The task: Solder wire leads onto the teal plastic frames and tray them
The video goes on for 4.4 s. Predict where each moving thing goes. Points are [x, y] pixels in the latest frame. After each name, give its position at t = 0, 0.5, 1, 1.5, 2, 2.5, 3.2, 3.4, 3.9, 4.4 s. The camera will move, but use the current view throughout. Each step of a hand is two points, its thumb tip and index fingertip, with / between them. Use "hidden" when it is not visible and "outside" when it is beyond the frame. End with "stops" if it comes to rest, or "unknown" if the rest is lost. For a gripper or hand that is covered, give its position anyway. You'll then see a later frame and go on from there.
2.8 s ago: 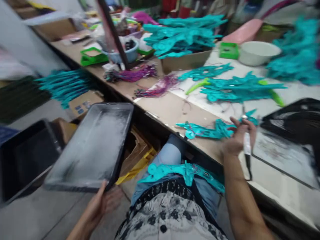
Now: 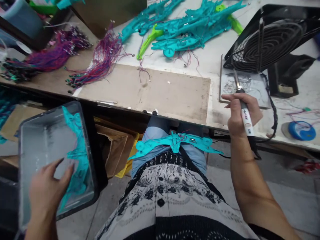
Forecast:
white-handled soldering iron: [246, 115] [274, 156] [243, 130] [220, 110] [217, 108] [219, 106] [207, 100] [204, 99] [214, 99] [196, 98]
teal plastic frame: [174, 141] [173, 139] [160, 102] [167, 93] [167, 94] [166, 94] [164, 96] stops
thin red and purple wire lead: hidden hidden hidden hidden hidden [179, 103] [176, 106] [176, 106] [176, 106] [168, 86]
left hand: [83, 164]/[79, 154] [181, 147]/[179, 130] [168, 113]/[166, 97] [181, 91]/[180, 86] [182, 91]/[182, 90] [176, 84]/[177, 86] [175, 87]/[176, 89] [175, 87]/[176, 89] [170, 80]/[171, 80] [165, 91]/[168, 87]
right hand: [234, 100]/[233, 95] [256, 135]/[256, 128] unknown

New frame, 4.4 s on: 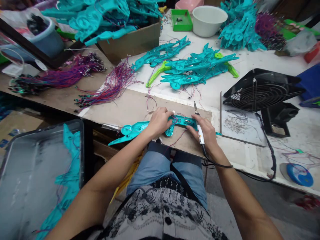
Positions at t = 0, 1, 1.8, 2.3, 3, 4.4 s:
white-handled soldering iron: [200, 131] [199, 131] [200, 131] [198, 124] [194, 117] [190, 117]
thin red and purple wire lead: [179, 137] [179, 137] [179, 137] [179, 137] [179, 112] [180, 112]
left hand: [170, 120]/[173, 115] [170, 109]/[171, 100] [122, 125]/[121, 127] [144, 111]/[146, 112] [168, 134]/[166, 119] [175, 115]/[176, 115]
right hand: [187, 126]/[191, 116] [188, 126]/[191, 116] [188, 126]/[191, 116] [189, 117]/[187, 113] [183, 112]/[185, 107] [184, 114]/[179, 110]

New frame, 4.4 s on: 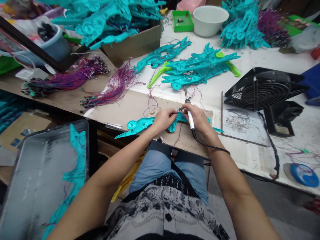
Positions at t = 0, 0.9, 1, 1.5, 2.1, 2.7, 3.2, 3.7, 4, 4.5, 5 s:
white-handled soldering iron: [190, 116] [195, 115] [195, 115] [200, 116] [188, 117] [189, 117] [196, 117] [188, 122] [191, 121] [194, 122] [194, 122]
thin red and purple wire lead: [180, 111] [182, 112] [182, 112] [186, 112] [181, 112] [181, 111] [188, 111] [180, 113] [182, 114] [184, 114] [185, 115]
left hand: [175, 115]/[177, 115] [178, 118]/[179, 119] [179, 118]/[179, 119] [178, 115]/[179, 119] [179, 111]/[177, 117] [168, 114]/[168, 110] [148, 121]/[145, 117] [154, 130]/[152, 121] [163, 124]/[162, 125] [162, 123]/[162, 123] [160, 125]/[160, 126]
right hand: [184, 114]/[180, 109] [184, 113]/[186, 109] [184, 113]/[187, 109] [189, 109]/[193, 105] [174, 115]/[181, 107] [177, 115]/[182, 106] [184, 113]/[190, 106] [179, 116]/[183, 110] [179, 117]/[183, 111] [182, 117]/[187, 111] [184, 119]/[188, 111]

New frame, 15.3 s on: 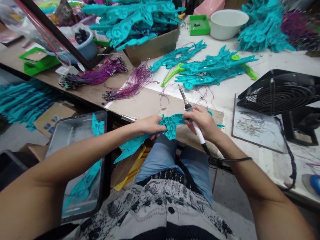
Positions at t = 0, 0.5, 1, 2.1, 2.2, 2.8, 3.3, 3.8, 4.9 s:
white-handled soldering iron: [195, 125] [202, 114] [202, 113] [194, 115] [192, 115] [193, 117] [193, 117] [193, 117] [191, 118]
teal plastic frame: [170, 125] [170, 123] [170, 123] [167, 124] [166, 124] [166, 122] stops
left hand: [167, 132]/[163, 133] [168, 133]/[164, 133] [167, 126]/[165, 130] [167, 130]/[163, 132] [167, 130]/[163, 132] [166, 128]/[162, 129] [167, 127]/[161, 129] [167, 127]/[161, 129] [157, 126]/[159, 117]
right hand: [187, 120]/[182, 119] [187, 112]/[190, 105] [187, 112]/[189, 104] [183, 114]/[182, 107] [183, 113]/[182, 107] [183, 113]/[182, 108] [181, 115]/[181, 109] stops

